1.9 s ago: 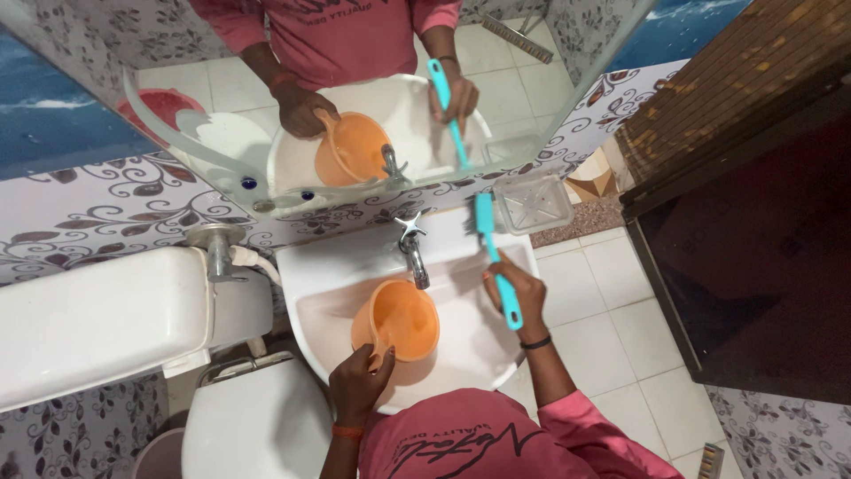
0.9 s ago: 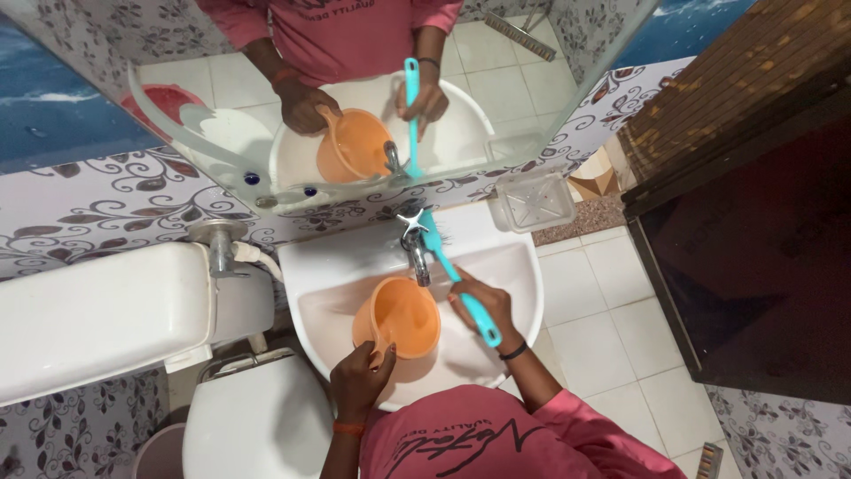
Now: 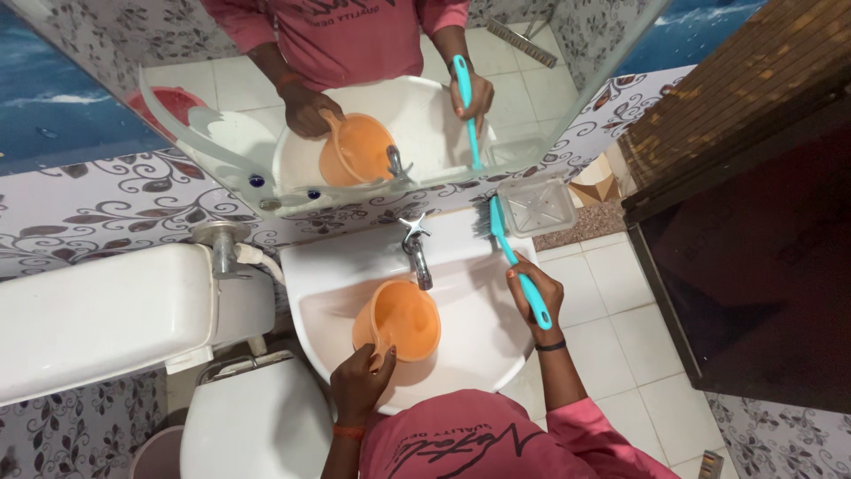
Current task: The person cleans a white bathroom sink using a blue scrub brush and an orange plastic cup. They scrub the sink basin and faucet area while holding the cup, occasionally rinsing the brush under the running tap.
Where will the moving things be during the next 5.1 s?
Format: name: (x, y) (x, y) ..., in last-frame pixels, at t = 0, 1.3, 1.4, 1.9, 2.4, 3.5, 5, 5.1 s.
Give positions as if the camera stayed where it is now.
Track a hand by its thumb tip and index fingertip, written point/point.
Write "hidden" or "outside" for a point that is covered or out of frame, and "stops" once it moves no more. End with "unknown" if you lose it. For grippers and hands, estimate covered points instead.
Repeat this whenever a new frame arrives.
blue scrub brush: (515, 262) (505, 263) (527, 261) (468, 275) (491, 268) (484, 271) (474, 271) (501, 263)
right hand: (510, 270)/(512, 271) (499, 275)/(502, 272) (519, 270)/(523, 265) (463, 295)/(465, 289) (489, 283)/(488, 279) (482, 285)/(482, 281) (473, 287)/(472, 277) (497, 276)/(498, 266)

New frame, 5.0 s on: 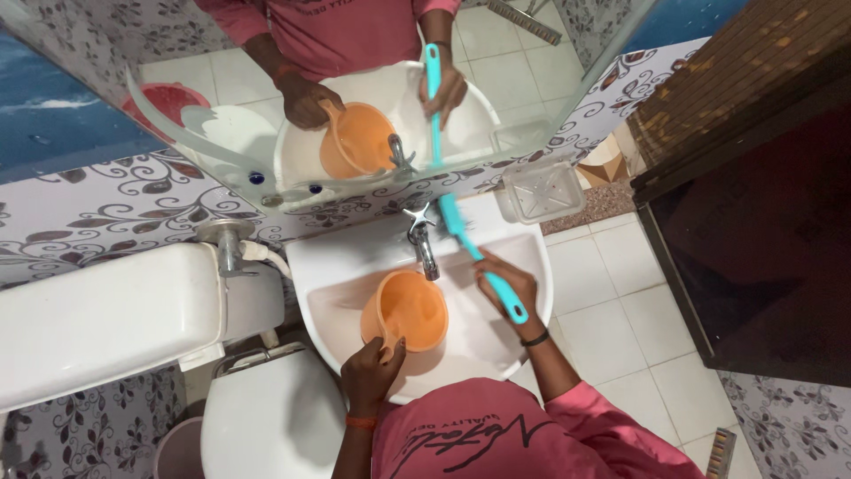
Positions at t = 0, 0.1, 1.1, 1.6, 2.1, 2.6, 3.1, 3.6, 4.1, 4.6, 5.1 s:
blue scrub brush: (480, 259) (507, 250) (507, 253) (514, 251) (477, 250) (513, 241) (491, 220) (475, 211) (507, 203) (521, 200) (490, 203)
right hand: (479, 276)/(478, 266) (503, 264)/(504, 254) (506, 268)/(515, 258) (515, 267)/(520, 253) (481, 265)/(484, 251) (540, 238)/(537, 231) (505, 215)/(517, 209) (494, 203)/(515, 197) (528, 194)/(548, 188) (542, 193)/(563, 190) (502, 198)/(520, 190)

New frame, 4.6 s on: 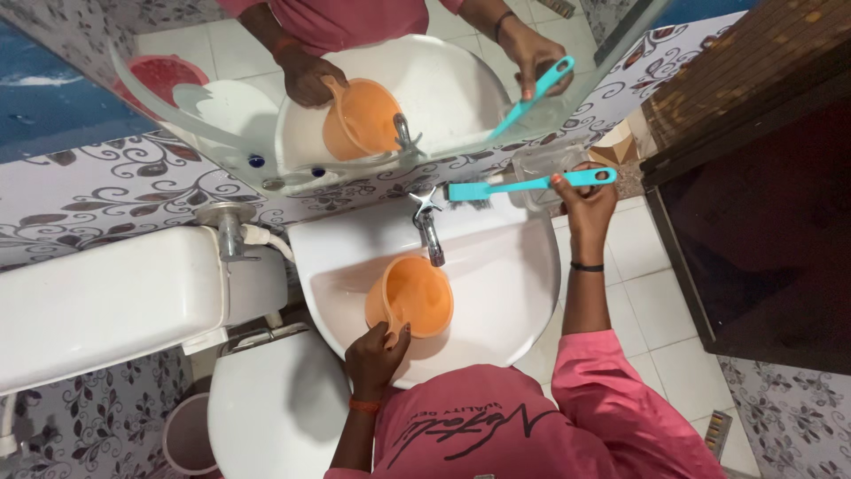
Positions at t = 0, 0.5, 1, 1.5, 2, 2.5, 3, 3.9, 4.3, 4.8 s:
blue scrub brush: (532, 185) (499, 187) (480, 189) (518, 184) (497, 187) (482, 189) (535, 185) (507, 196) (533, 193) (484, 199)
right hand: (554, 178)/(576, 176) (512, 182)/(531, 175) (502, 178)/(522, 176) (540, 175)/(561, 171) (514, 174)/(535, 169) (501, 179)/(522, 175) (557, 175)/(578, 177) (522, 191)/(544, 190) (555, 185)/(576, 188) (507, 196)/(521, 199)

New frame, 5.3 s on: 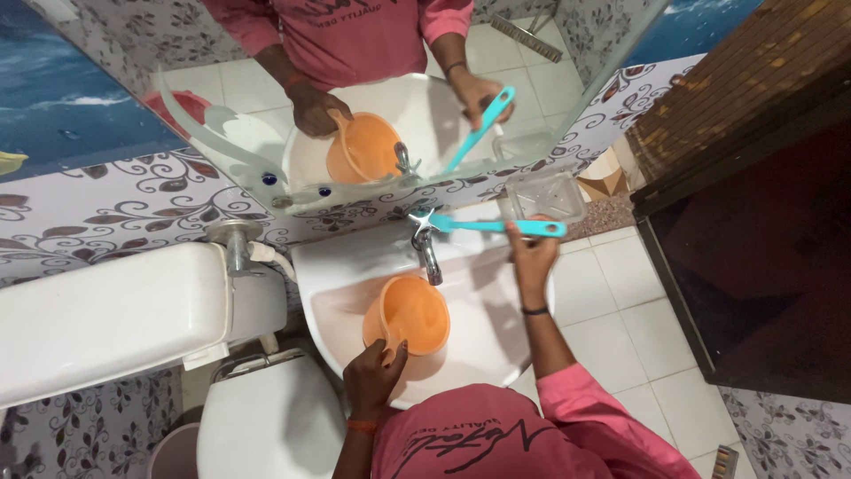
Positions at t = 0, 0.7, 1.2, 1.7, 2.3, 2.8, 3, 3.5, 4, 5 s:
orange plastic cup with handle: (408, 317) (408, 315) (407, 316) (409, 317) (410, 317) (409, 317) (408, 318) (410, 318) (411, 319) (476, 279)
blue scrub brush: (495, 226) (493, 228) (530, 222) (516, 224) (496, 232) (488, 237) (493, 239) (526, 253) (536, 276) (497, 301)
left hand: (404, 344)/(386, 357) (403, 343)/(385, 358) (402, 344)/(384, 355) (403, 345)/(384, 361) (403, 345)/(384, 361) (404, 345)/(386, 360) (403, 345)/(385, 360) (404, 346)/(384, 360) (408, 348)/(387, 362) (431, 282)/(448, 293)
right hand: (510, 225)/(532, 220) (510, 226)/(526, 224) (548, 218)/(563, 222) (534, 223)/(551, 221) (512, 235)/(523, 232) (503, 240)/(515, 239) (508, 244)/(522, 239) (547, 253)/(562, 252) (552, 267)/(561, 273) (518, 299)/(530, 297)

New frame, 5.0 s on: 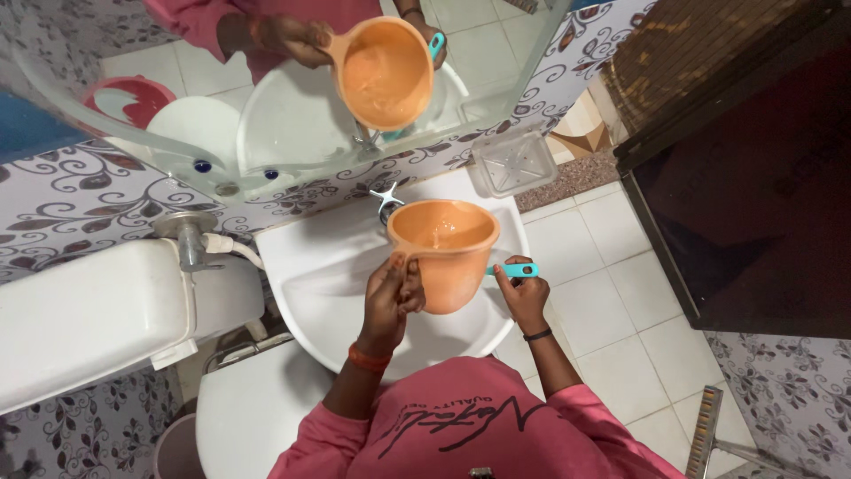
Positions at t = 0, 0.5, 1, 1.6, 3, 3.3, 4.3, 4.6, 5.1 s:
orange plastic cup with handle: (443, 253) (460, 225) (431, 290) (439, 249) (391, 305) stops
blue scrub brush: (475, 271) (478, 274) (478, 273) (481, 272) (493, 220) (449, 239) (524, 227) (455, 251) (462, 241)
left hand: (395, 259)/(415, 269) (408, 218)/(424, 226) (391, 321)/(400, 330) (407, 255)/(427, 261) (392, 343)/(367, 358) stops
right hand: (496, 268)/(508, 266) (498, 267)/(509, 266) (498, 271)/(509, 269) (501, 269)/(512, 269) (500, 234)/(514, 237) (458, 255)/(474, 258) (521, 235)/(532, 248) (464, 268)/(477, 271) (466, 263)/(479, 269)

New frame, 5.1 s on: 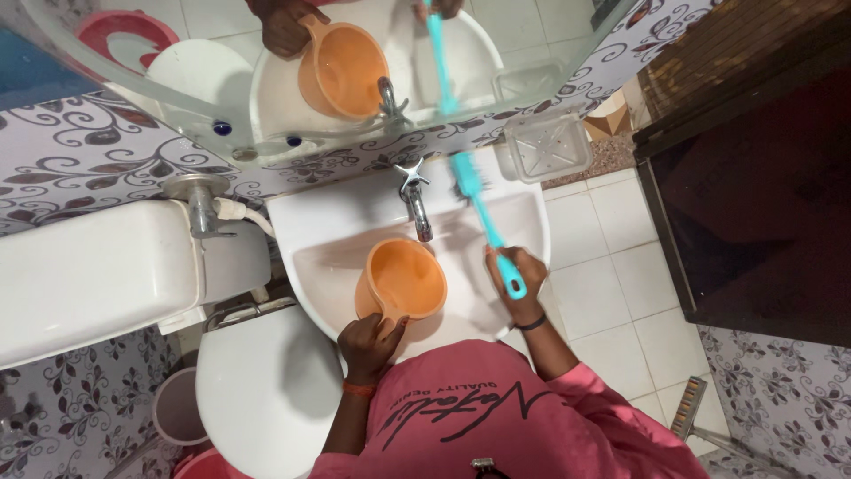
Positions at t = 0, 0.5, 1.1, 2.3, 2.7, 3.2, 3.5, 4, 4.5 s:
blue scrub brush: (487, 225) (525, 211) (525, 216) (506, 231) (473, 255) (507, 229) (472, 245) (478, 229) (522, 212)
right hand: (489, 248)/(502, 256) (523, 229)/(533, 225) (530, 236)/(536, 231) (514, 249)/(519, 246) (484, 270)/(490, 264) (513, 247)/(520, 244) (479, 265)/(486, 259) (485, 245)/(492, 241) (525, 225)/(533, 224)

